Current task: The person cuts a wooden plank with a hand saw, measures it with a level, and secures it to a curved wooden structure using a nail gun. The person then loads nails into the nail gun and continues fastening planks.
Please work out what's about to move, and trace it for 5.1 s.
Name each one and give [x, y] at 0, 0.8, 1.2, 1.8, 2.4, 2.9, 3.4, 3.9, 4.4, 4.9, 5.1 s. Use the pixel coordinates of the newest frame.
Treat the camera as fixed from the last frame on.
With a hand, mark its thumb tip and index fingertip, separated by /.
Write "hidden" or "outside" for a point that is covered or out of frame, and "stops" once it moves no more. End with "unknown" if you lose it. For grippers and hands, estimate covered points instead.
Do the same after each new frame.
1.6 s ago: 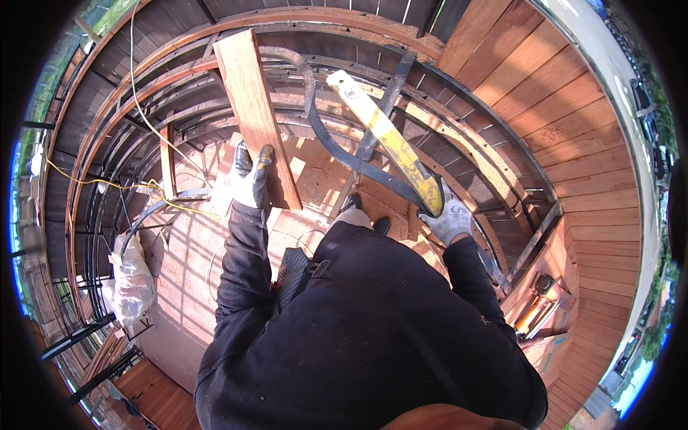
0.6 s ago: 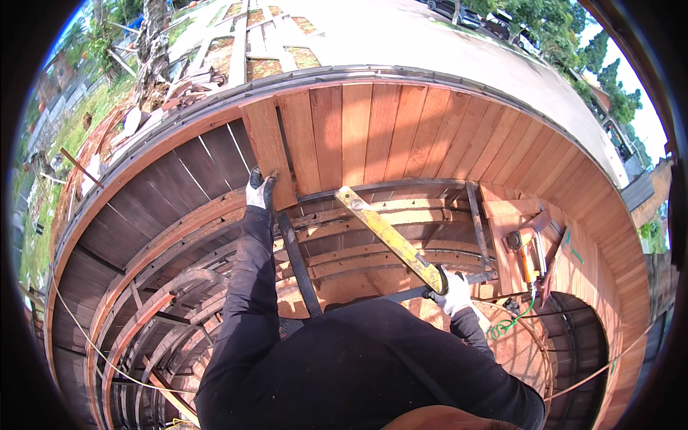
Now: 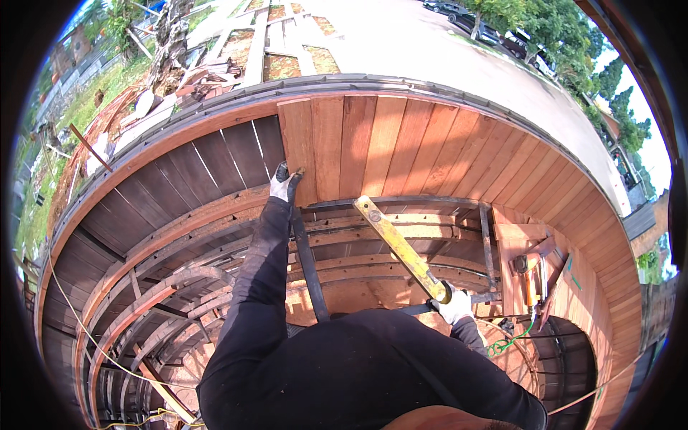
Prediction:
yellow spirit level: [409, 256] [406, 254] [408, 253] [406, 253] [407, 251] [408, 251] [409, 252] [410, 253] [408, 263] [336, 148] [266, 115]
left hand: [301, 171]/[297, 162] [304, 181]/[302, 169] [306, 180]/[302, 170] [302, 175]/[291, 167] [296, 164]/[288, 154] [293, 163]/[289, 153] [294, 164]/[288, 154] [297, 168]/[281, 161] [354, 258]/[356, 218] [305, 219]/[301, 203] [278, 178]/[270, 162]
right hand: [429, 303]/[446, 282] [426, 300]/[442, 280] [426, 300]/[440, 281] [426, 299]/[440, 281] [426, 299]/[440, 282] [427, 298]/[438, 281] [428, 298]/[440, 284] [428, 299]/[441, 283] [437, 281]/[439, 248] [406, 171]/[407, 142] [349, 130]/[344, 95]

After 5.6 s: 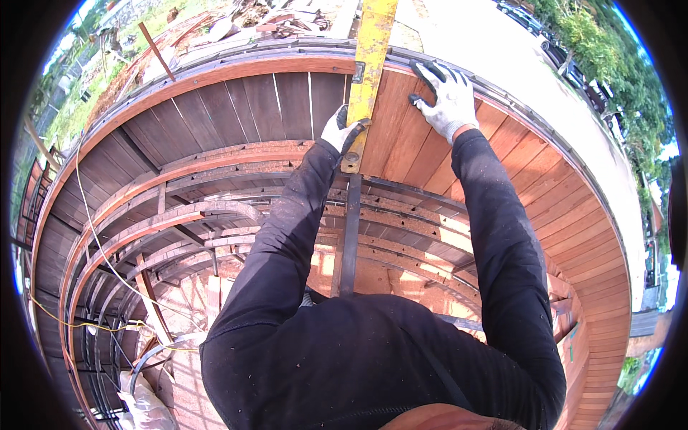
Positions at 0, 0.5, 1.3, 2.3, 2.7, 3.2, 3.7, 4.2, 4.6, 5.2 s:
yellow spirit level: [368, 72] [368, 74] [366, 136] [358, 56] [369, 78] stops
left hand: [368, 122]/[363, 107] [371, 124]/[363, 105] [299, 158]/[299, 132] [369, 125]/[352, 109] [374, 134]/[361, 121] [370, 124]/[364, 109] stops
right hand: [415, 95]/[418, 64] [415, 100]/[415, 65] [427, 141]/[423, 91] [410, 92]/[413, 60] [412, 96]/[413, 66] [414, 94]/[416, 68] stops

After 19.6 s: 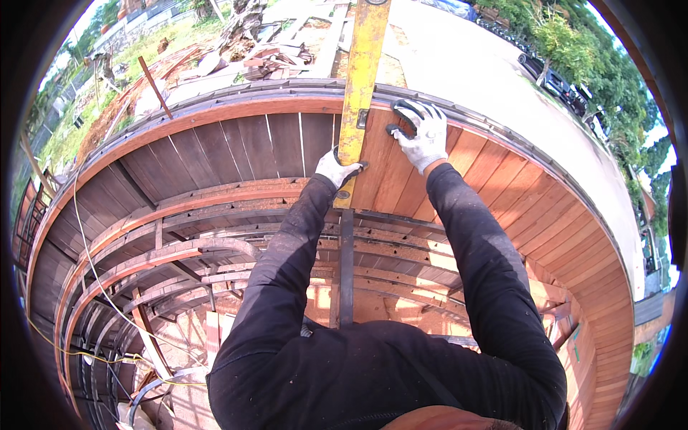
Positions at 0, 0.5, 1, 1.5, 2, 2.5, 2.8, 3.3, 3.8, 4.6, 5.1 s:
short reddish wooden plank: [361, 154] [362, 153] [361, 153] [373, 163] [373, 163] [373, 163] [373, 163] [373, 163] [373, 163] [349, 146] [366, 152]
yellow spirit level: [355, 118] [355, 118] [354, 116] [347, 157] [502, 292] [539, 300] [553, 297] [552, 293] [546, 290] stops
orange pneumatic nail gun: hidden hidden hidden [544, 338] [544, 338] [544, 338] [544, 332] [545, 336] [544, 332] [536, 340] [577, 367]
left hand: [361, 163]/[354, 150] [361, 164]/[355, 152] [357, 162]/[353, 150] [352, 222]/[348, 196] [422, 324]/[438, 292] [491, 318]/[495, 295] [513, 304]/[516, 282] [512, 283]/[517, 267] [467, 252]/[471, 234] [327, 190]/[327, 181] [343, 160]/[330, 145]
right hand: [393, 129]/[396, 107] [393, 128]/[397, 106] [391, 128]/[399, 101] [394, 187]/[418, 134] [487, 295]/[488, 288] [524, 341]/[542, 339] [522, 341]/[538, 334] [524, 339]/[544, 330] [525, 339]/[544, 328] [517, 350]/[537, 339] [563, 361]/[562, 357]

